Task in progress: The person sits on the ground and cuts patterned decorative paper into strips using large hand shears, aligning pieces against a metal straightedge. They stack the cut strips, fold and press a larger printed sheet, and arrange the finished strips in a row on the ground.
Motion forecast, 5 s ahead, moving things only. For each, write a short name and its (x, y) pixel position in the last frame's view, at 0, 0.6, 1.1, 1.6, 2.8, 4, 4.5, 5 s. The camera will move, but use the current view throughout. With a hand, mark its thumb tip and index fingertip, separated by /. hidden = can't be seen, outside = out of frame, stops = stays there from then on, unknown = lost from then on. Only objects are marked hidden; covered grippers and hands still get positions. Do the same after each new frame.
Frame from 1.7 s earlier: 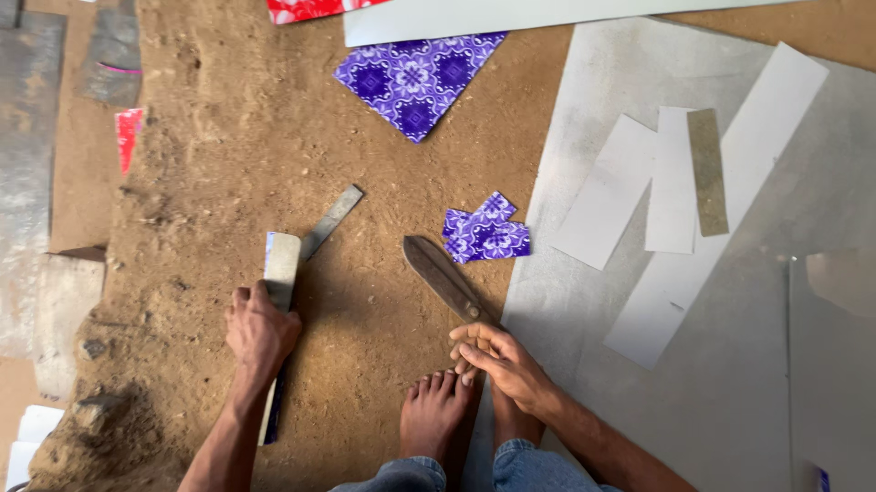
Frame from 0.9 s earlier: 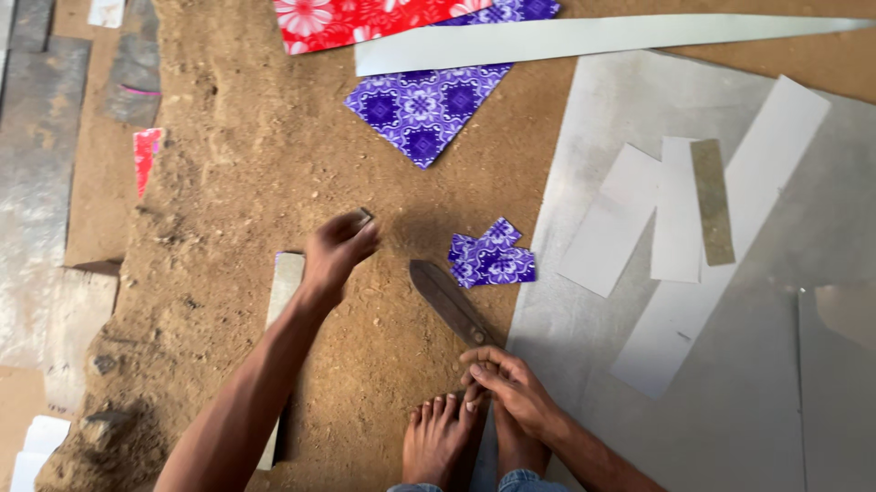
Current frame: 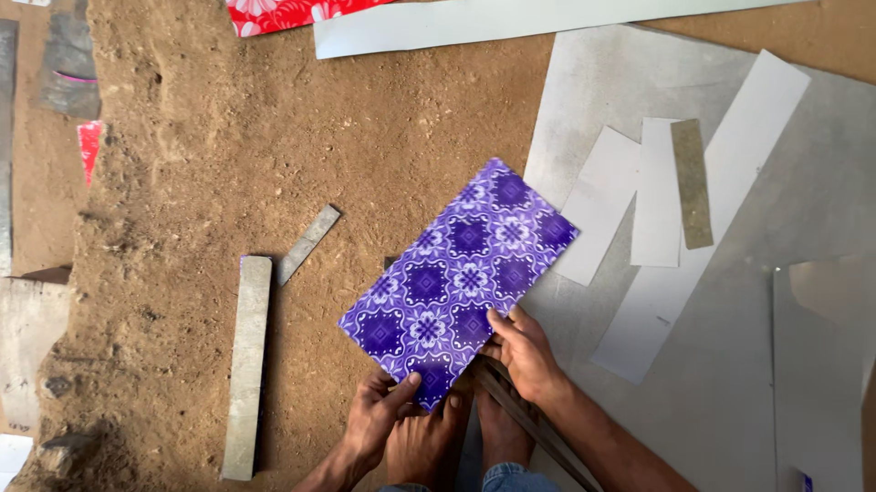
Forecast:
large purple patterned sheet: (458, 283) (502, 269) (533, 257) (526, 270) (422, 281) (424, 275) (428, 285) (508, 252)
long metal straightedge: (248, 366) (248, 366) (249, 350) (328, 308) (370, 297) (377, 299) (381, 305) (348, 331)
left hand: (416, 375)/(424, 372) (446, 369)/(453, 370) (275, 364)/(224, 336) (344, 326)/(311, 280) (398, 315)/(344, 276) (412, 333)/(359, 293) (410, 337)/(363, 297) (363, 362)/(324, 323)
right hand: (493, 312)/(482, 296) (546, 302)/(528, 297) (576, 284)/(562, 280) (570, 284)/(556, 286) (424, 415)/(412, 389) (430, 416)/(427, 394) (445, 391)/(462, 335) (545, 305)/(546, 287)

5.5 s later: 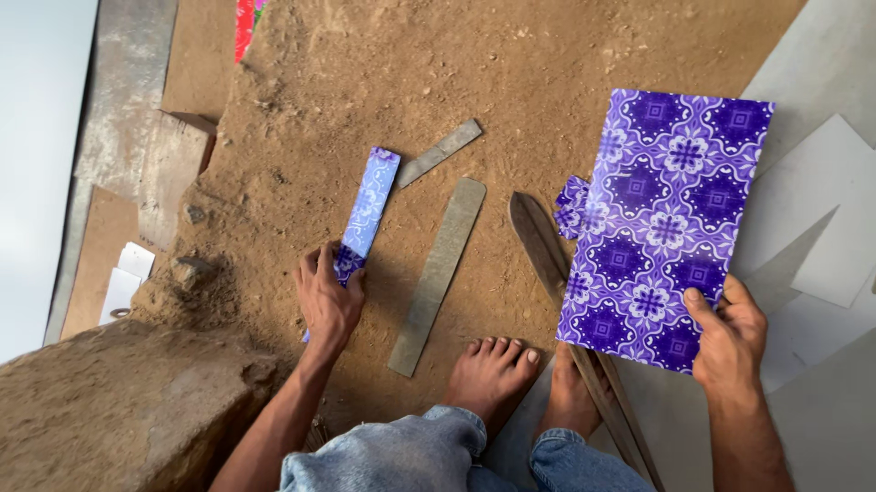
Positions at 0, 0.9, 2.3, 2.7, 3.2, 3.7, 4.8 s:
large purple patterned sheet: (664, 230) (639, 235) (751, 224) stops
stack of purple patterned strips: (356, 239) (382, 222) (507, 217) (770, 212) (784, 216) (791, 219) (781, 245)
left hand: (360, 272)/(334, 246) (374, 237)/(374, 226) (485, 241)/(483, 196) (706, 246)/(700, 146) (716, 219)/(730, 134) (706, 221)/(710, 138) (693, 223)/(697, 142)
right hand: (688, 291)/(697, 268) (670, 295)/(672, 270) (535, 335)/(544, 293) (675, 308)/(691, 312) (645, 318)/(672, 316) (668, 297)/(684, 272) (675, 301)/(691, 271)

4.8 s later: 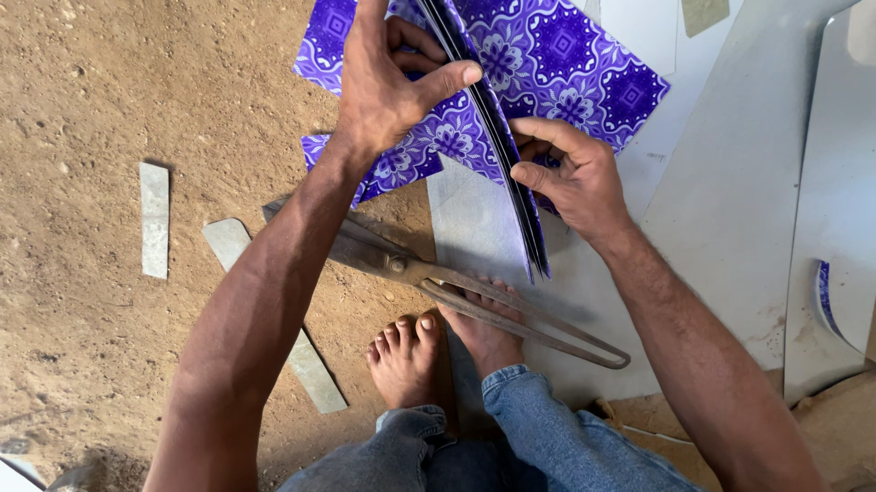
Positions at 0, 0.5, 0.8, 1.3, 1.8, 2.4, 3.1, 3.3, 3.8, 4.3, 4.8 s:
stack of purple patterned strips: (493, 123) (492, 122) (494, 120) (516, 131) (489, 122) (492, 130) (493, 134) stops
left hand: (474, 72)/outside (474, 73)/outside (476, 72)/outside (459, 30)/outside (472, 34)/outside (466, 40)/(422, 32) (464, 58)/(437, 33) (461, 60)/(435, 33) (460, 61)/(431, 29) (460, 61)/(432, 34) (459, 59)/(434, 39)
right hand: (512, 173)/(511, 126) (506, 173)/(515, 140) (516, 163)/(519, 139) (553, 151)/(559, 166) (515, 171)/(518, 150) (508, 186)/(518, 153) (510, 190)/(512, 156) stops

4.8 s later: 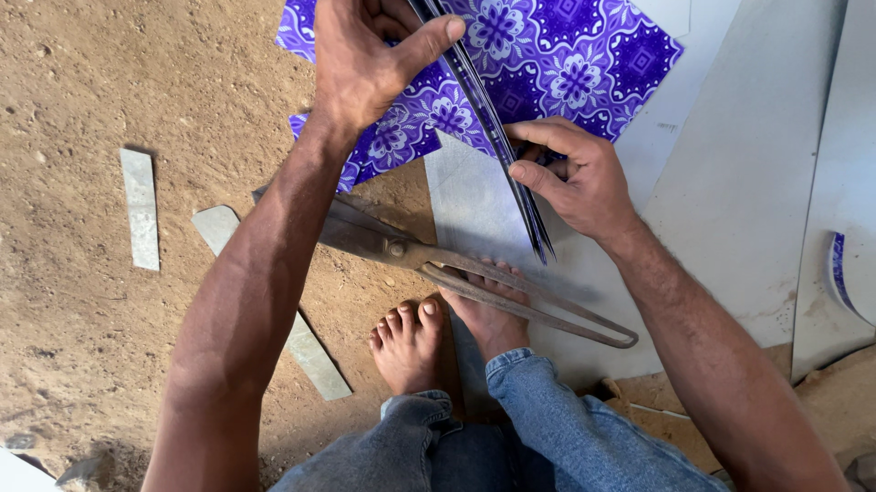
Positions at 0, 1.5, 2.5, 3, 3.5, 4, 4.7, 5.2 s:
large purple patterned sheet: (504, 38) (504, 38) (504, 38) (504, 38) (504, 38) (504, 38) (437, 13) (470, 17)
stack of purple patterned strips: (487, 109) (491, 113) (498, 95) (493, 82) (311, 160) (217, 258) hidden hidden
glossy purple patterned strip: hidden hidden hidden (454, 136) (76, 271) outside stops
left hand: (455, 24)/(427, 3) (453, 22)/(427, 17) (451, 19)/outside (432, 69)/(358, 27) (137, 218)/(59, 178) (216, 264)/(151, 252) (417, 273)/(399, 252) (470, 225)/(454, 197)
right hand: (513, 168)/(509, 128) (523, 187)/(516, 140) (537, 165)/(528, 118) (513, 156)/(515, 135) (378, 211)/(372, 164) (280, 276)/(270, 231) (500, 108)/outside (520, 75)/outside

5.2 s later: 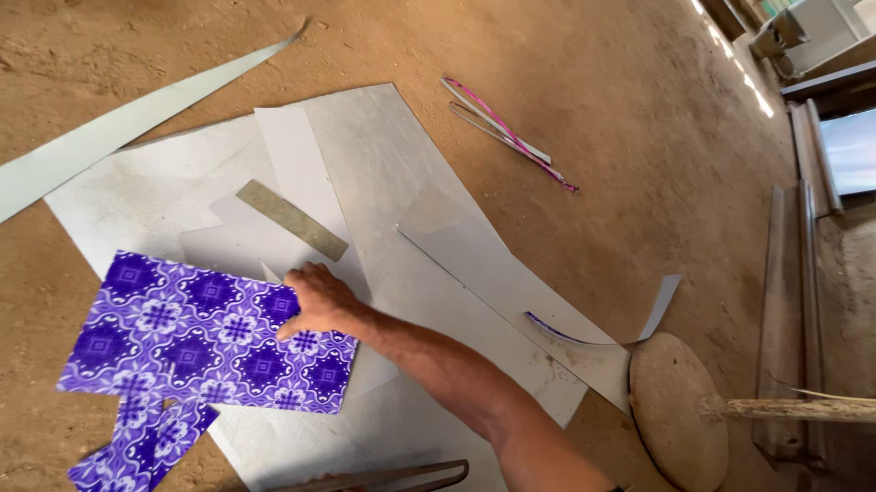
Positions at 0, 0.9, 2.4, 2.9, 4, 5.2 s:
large purple patterned sheet: (215, 332) (173, 377) (107, 470) (78, 491) (137, 433) (129, 462)
left hand: (296, 461)/(271, 448) outside outside outside outside outside
right hand: (266, 343)/(277, 280) (239, 350)/(232, 341) outside outside/(149, 477) outside outside

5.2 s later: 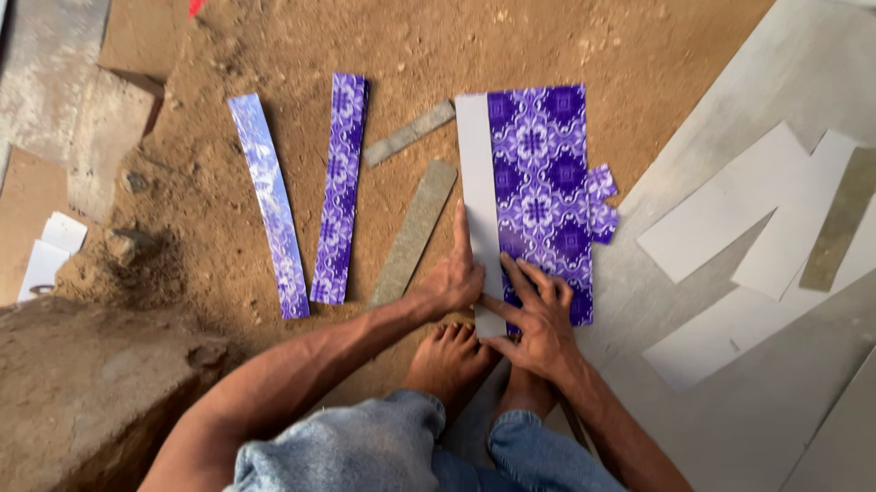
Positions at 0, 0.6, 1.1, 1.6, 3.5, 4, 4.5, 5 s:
large purple patterned sheet: (534, 205) (533, 200) (533, 203) (533, 204) hidden hidden (538, 179) (546, 211)
purple patterned strip with grey back: (480, 213) (479, 210) (480, 214) (478, 217) hidden hidden (480, 171) (489, 225)

